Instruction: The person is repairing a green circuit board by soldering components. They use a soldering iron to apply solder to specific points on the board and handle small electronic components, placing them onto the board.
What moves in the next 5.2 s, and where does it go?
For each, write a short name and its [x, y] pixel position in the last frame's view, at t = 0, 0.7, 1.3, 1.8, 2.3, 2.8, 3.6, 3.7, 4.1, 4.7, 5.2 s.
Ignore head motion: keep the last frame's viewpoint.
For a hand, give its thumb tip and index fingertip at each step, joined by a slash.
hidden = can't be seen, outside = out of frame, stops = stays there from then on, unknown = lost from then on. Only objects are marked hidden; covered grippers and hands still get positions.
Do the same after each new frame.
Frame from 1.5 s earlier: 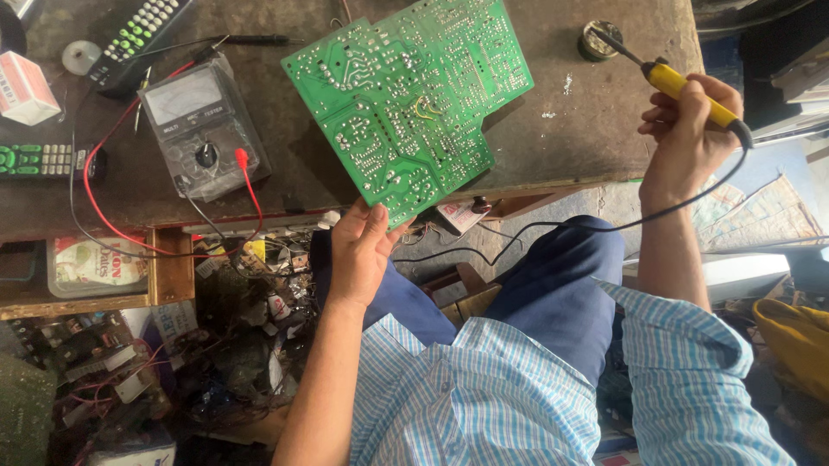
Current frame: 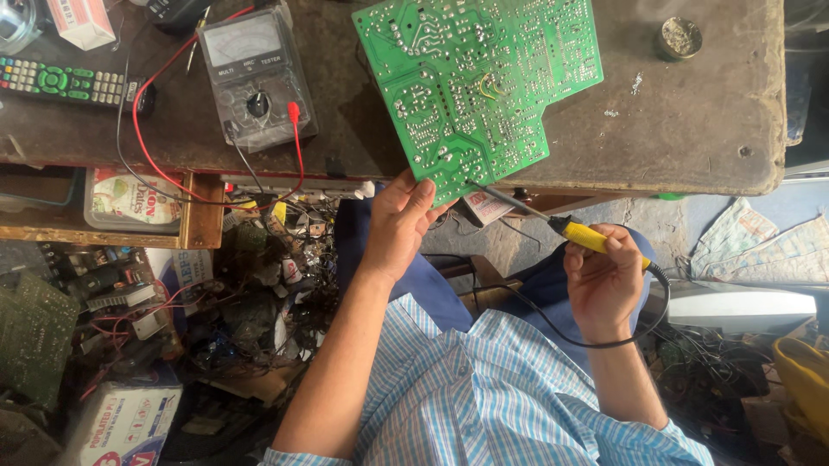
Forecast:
yellow soldering iron: [573, 230] [570, 234] [570, 236] [666, 229] [695, 187] [686, 195] [690, 205] [693, 199] [689, 197] [685, 206] [639, 200]
right hand: [618, 241]/[600, 232] [615, 251]/[600, 238] [616, 253]/[600, 239] [712, 249]/[691, 240] [734, 210]/[724, 197] [722, 216]/[713, 202] [729, 228]/[718, 216] [730, 221]/[719, 211] [727, 220]/[716, 208] [723, 228]/[713, 219] [674, 219]/[668, 209]

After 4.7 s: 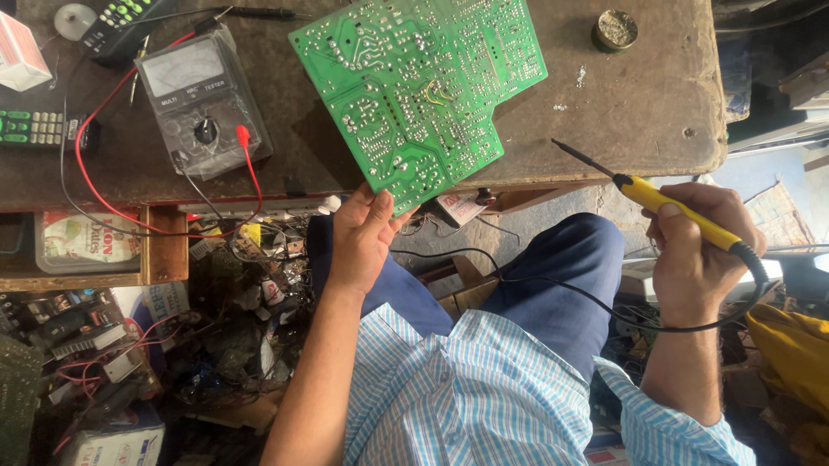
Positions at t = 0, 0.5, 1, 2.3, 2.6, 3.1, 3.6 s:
yellow soldering iron: [639, 190] [594, 188] [594, 189] [532, 245] [527, 243] stops
right hand: [675, 208]/[665, 200] [629, 204]/[623, 195] [628, 203]/[621, 194] [571, 261]/[558, 246] [565, 257]/[553, 243] [556, 252]/[548, 242] [552, 247]/[542, 241]

